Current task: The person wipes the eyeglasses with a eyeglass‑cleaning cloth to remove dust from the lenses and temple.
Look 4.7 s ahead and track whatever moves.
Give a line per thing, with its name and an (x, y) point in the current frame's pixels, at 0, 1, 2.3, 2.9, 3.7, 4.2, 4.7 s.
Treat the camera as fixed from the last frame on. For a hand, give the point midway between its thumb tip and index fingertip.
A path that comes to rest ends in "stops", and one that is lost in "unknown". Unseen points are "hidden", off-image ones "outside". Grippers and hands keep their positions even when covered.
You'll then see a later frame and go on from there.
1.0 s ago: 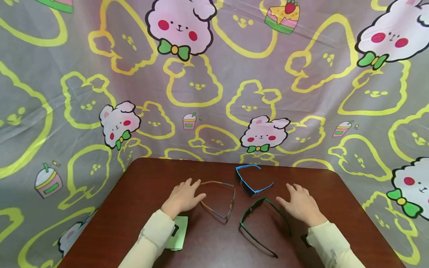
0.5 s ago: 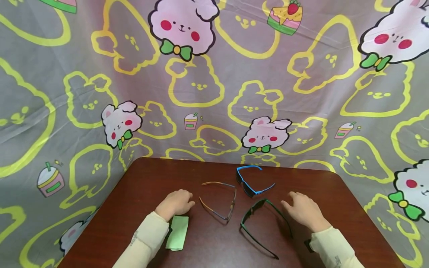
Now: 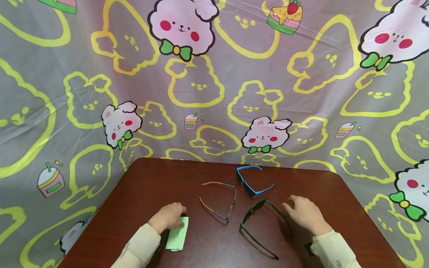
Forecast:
light green cleaning cloth: (178, 234) (178, 235) (191, 222) (192, 221) (193, 220) (193, 219) (195, 215)
dark green sunglasses with mirrored lenses: (252, 210) (252, 210) (252, 211) (252, 210) (255, 210) (258, 212) (263, 211)
left hand: (183, 221) (185, 226) (189, 214) (190, 214) (191, 214) (192, 213) (194, 210)
right hand: (286, 205) (278, 210) (243, 231) (243, 226) (248, 231) (258, 220) (274, 211)

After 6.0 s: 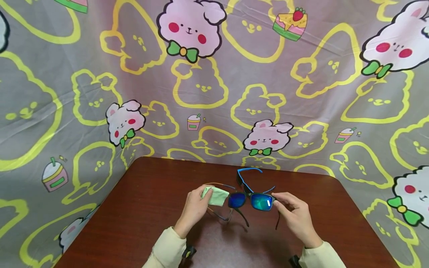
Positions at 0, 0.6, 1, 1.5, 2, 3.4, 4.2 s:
light green cleaning cloth: (215, 196) (218, 193) (217, 190) (216, 182) (216, 184) (224, 184) (227, 190)
dark green sunglasses with mirrored lenses: (249, 200) (243, 196) (242, 195) (240, 193) (244, 194) (244, 196) (245, 197)
left hand: (214, 189) (219, 189) (218, 185) (217, 181) (219, 182) (226, 192) (232, 198)
right hand: (273, 198) (268, 197) (267, 197) (264, 198) (266, 199) (265, 203) (267, 203)

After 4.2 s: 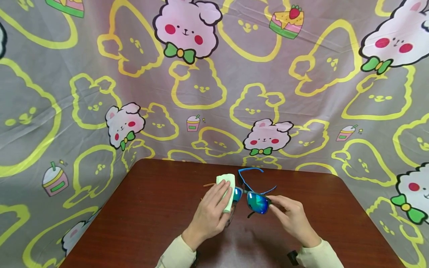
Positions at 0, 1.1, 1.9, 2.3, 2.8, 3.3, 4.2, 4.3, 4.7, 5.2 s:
light green cleaning cloth: (227, 191) (232, 195) (238, 199) (242, 203) (245, 205) (247, 207) (251, 210) (251, 211) (246, 207) (230, 195)
dark green sunglasses with mirrored lenses: (245, 198) (243, 199) (242, 202) (240, 203) (239, 204) (238, 206) (238, 203) (238, 203) (240, 199) (243, 201)
left hand: (231, 199) (235, 201) (244, 207) (247, 212) (250, 212) (251, 214) (255, 219) (254, 219) (249, 215) (233, 198)

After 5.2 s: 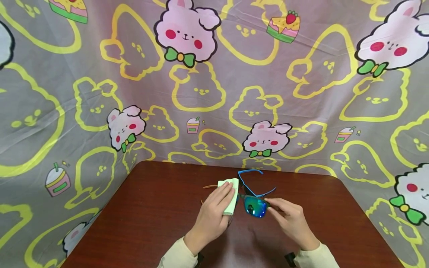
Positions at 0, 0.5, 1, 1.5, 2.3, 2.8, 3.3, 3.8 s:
light green cleaning cloth: (229, 195) (221, 191) (220, 191) (219, 191) (218, 189) (218, 190) (221, 192) (223, 194)
left hand: (232, 199) (223, 191) (222, 190) (220, 191) (218, 190) (220, 192) (222, 194) (225, 199)

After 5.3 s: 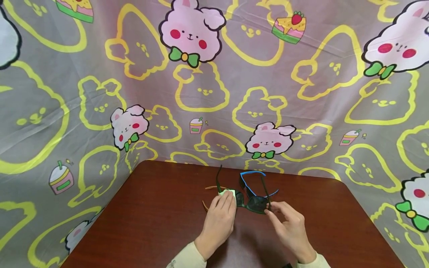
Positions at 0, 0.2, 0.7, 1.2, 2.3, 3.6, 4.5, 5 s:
light green cleaning cloth: (229, 199) (229, 201) (231, 202) (232, 203) (238, 206) (244, 211) (248, 215) (249, 212)
dark green sunglasses with mirrored lenses: (245, 202) (245, 201) (244, 201) (244, 202) (238, 199) (237, 201) (239, 208) (238, 208)
left hand: (234, 202) (235, 203) (236, 204) (237, 207) (247, 211) (246, 214) (249, 218) (252, 215)

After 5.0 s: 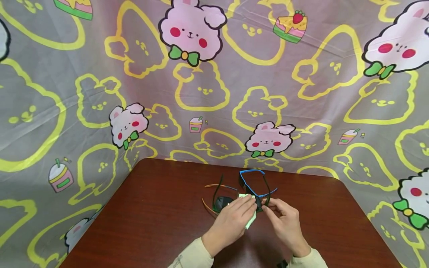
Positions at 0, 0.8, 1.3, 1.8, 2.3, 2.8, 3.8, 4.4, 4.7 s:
light green cleaning cloth: (249, 209) (252, 210) (253, 215) (249, 228) (216, 193) (214, 189) (224, 192) (223, 193) (221, 195)
dark green sunglasses with mirrored lenses: (238, 205) (241, 204) (241, 204) (245, 198) (250, 198) (248, 203) (245, 204) (244, 207) (243, 209)
left hand: (252, 212) (254, 215) (256, 220) (252, 224) (219, 190) (214, 187) (222, 189) stops
right hand: (263, 205) (265, 204) (264, 205) (268, 202) (274, 203) (271, 207) (268, 209) (268, 210) (265, 211)

